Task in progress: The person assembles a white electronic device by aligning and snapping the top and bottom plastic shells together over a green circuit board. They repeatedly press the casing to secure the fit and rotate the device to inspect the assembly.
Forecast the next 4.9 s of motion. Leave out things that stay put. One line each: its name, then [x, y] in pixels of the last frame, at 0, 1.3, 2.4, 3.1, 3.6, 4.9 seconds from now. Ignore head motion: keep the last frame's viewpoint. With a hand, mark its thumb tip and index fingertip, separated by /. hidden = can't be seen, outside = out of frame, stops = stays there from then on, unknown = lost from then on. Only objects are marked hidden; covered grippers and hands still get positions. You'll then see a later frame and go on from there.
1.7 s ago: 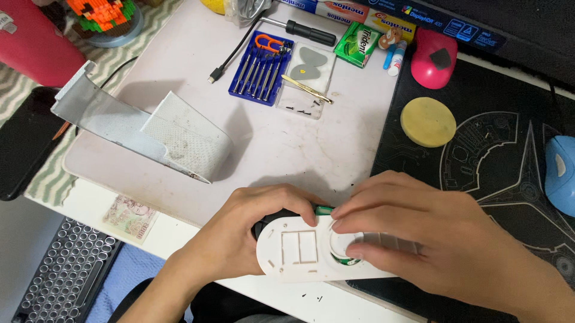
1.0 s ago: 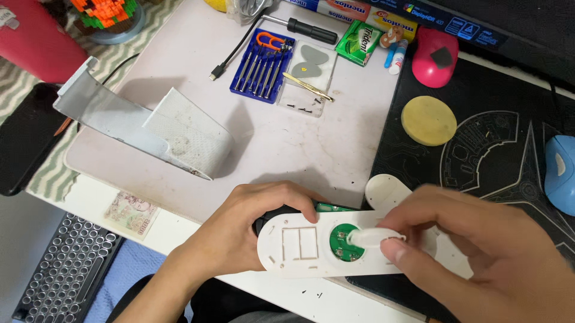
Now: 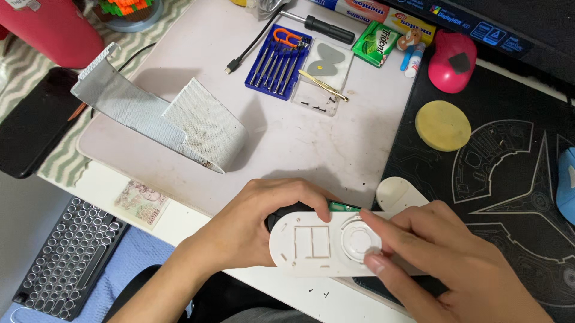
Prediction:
right hand: [375, 262]/[360, 213] [369, 272]/[359, 225] [357, 271]/[358, 220] [376, 279]/[385, 244] [364, 264]/[372, 230] [367, 273]/[359, 223]

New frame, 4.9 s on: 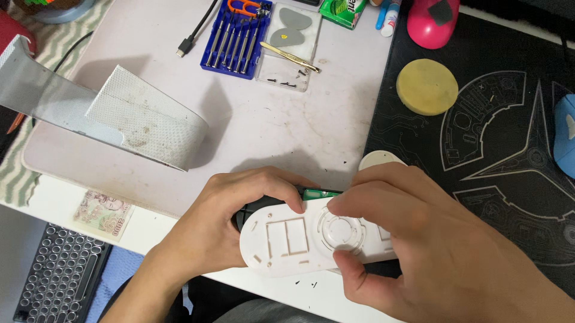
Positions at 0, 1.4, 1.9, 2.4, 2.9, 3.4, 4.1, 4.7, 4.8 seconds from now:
right hand: [349, 261]/[335, 209] [375, 264]/[360, 230] [363, 277]/[350, 228] [370, 270]/[360, 222] [351, 270]/[345, 228] [353, 273]/[348, 224] [381, 271]/[390, 216] [368, 241]/[350, 221] [354, 240]/[345, 216]

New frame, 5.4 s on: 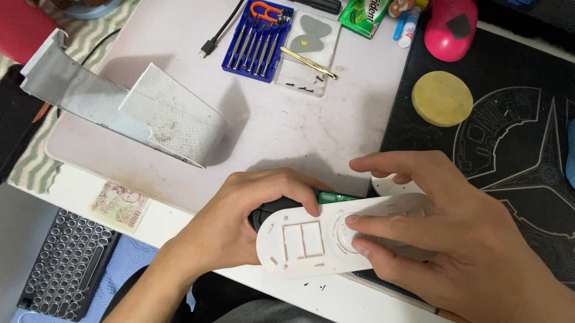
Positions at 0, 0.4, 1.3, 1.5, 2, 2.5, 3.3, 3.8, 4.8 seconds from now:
white oval cover with round hole: [350, 236] [350, 236] [354, 233] [354, 234] [355, 234] [353, 235] [351, 234] [349, 231] [381, 192]
round white button: [354, 234] [353, 234] [354, 233] [355, 232] [355, 233] [353, 232] [351, 232] [350, 230] [381, 192]
left hand: [318, 249]/[313, 214] [318, 248]/[313, 214] [320, 250]/[315, 216] [321, 251]/[315, 214] [321, 249]/[315, 214] [320, 257]/[314, 214] [314, 255]/[315, 196] [305, 262]/[317, 198] [318, 259]/[297, 148]
right hand: [361, 245]/[353, 232] [359, 241]/[356, 227] [417, 223]/[398, 216] [418, 235]/[400, 234] [412, 257]/[383, 260] [400, 271]/[396, 186] [386, 267]/[369, 243] [398, 253]/[366, 234] [405, 196]/[378, 196]

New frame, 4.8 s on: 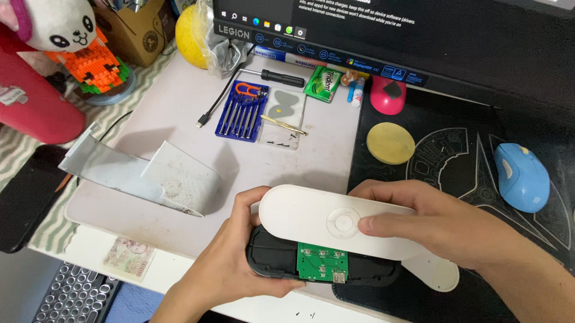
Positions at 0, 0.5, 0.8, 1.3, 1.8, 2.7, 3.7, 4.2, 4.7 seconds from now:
white oval cover with round hole: [343, 223] [338, 242] [330, 254] [325, 256] [326, 256] [355, 210] [309, 214] stops
round white button: [343, 223] [337, 241] [330, 251] [323, 254] [324, 253] [355, 213] [309, 217] [309, 211] [310, 213]
left hand: [299, 285]/[275, 194] [297, 285]/[276, 194] [294, 289]/[279, 200] [294, 289]/[292, 223] [296, 291]/[298, 233] [295, 292]/[274, 196] [299, 288]/[303, 235] stops
right hand: [360, 223]/[343, 226] [353, 234]/[337, 242] [345, 246]/[333, 254] [343, 250]/[340, 264] [341, 245]/[330, 253] [373, 224]/[356, 210] [327, 221]/[315, 219] [329, 212]/[317, 217] [327, 222]/[310, 219]

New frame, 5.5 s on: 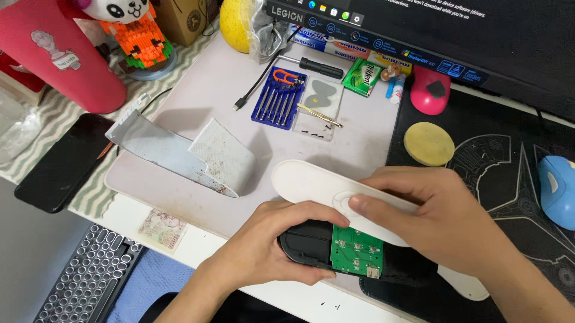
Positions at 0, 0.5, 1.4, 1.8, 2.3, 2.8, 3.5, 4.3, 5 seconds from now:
white oval cover with round hole: [349, 202] [365, 191] [364, 248] [362, 250] [360, 249] stops
round white button: [349, 204] [366, 192] [361, 244] stops
left hand: [334, 276]/[342, 230] [328, 277]/[309, 220] [328, 278]/[334, 209] [334, 278]/[348, 204] [333, 278]/[348, 203] [332, 276]/[350, 214] [331, 276]/[338, 222] stops
right hand: [351, 205]/[342, 211] [374, 193]/[365, 194] [358, 231]/[344, 223] [356, 230]/[339, 219] [364, 239]/[353, 226] [363, 283]/[366, 214] [358, 279]/[366, 215] [356, 284]/[360, 246] [356, 274]/[355, 248]

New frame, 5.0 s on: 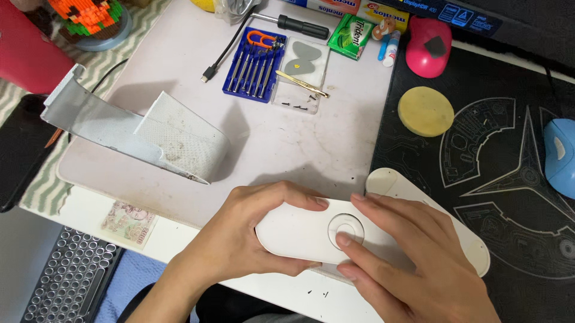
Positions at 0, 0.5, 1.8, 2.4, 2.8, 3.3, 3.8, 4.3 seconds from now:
white oval cover with round hole: [344, 234] [344, 235] [385, 157] stops
left hand: [317, 271]/[323, 212] [316, 271]/[322, 212] [315, 270]/[300, 163] [312, 266]/[299, 169] [313, 265]/[301, 171] [310, 268]/[303, 175] stops
right hand: [343, 264]/[341, 238] [344, 269]/[342, 237] [394, 190]/[401, 142] [344, 246]/[346, 223] [339, 247]/[342, 218] [426, 164]/[423, 140] [349, 253]/[346, 218] [354, 254]/[349, 221]

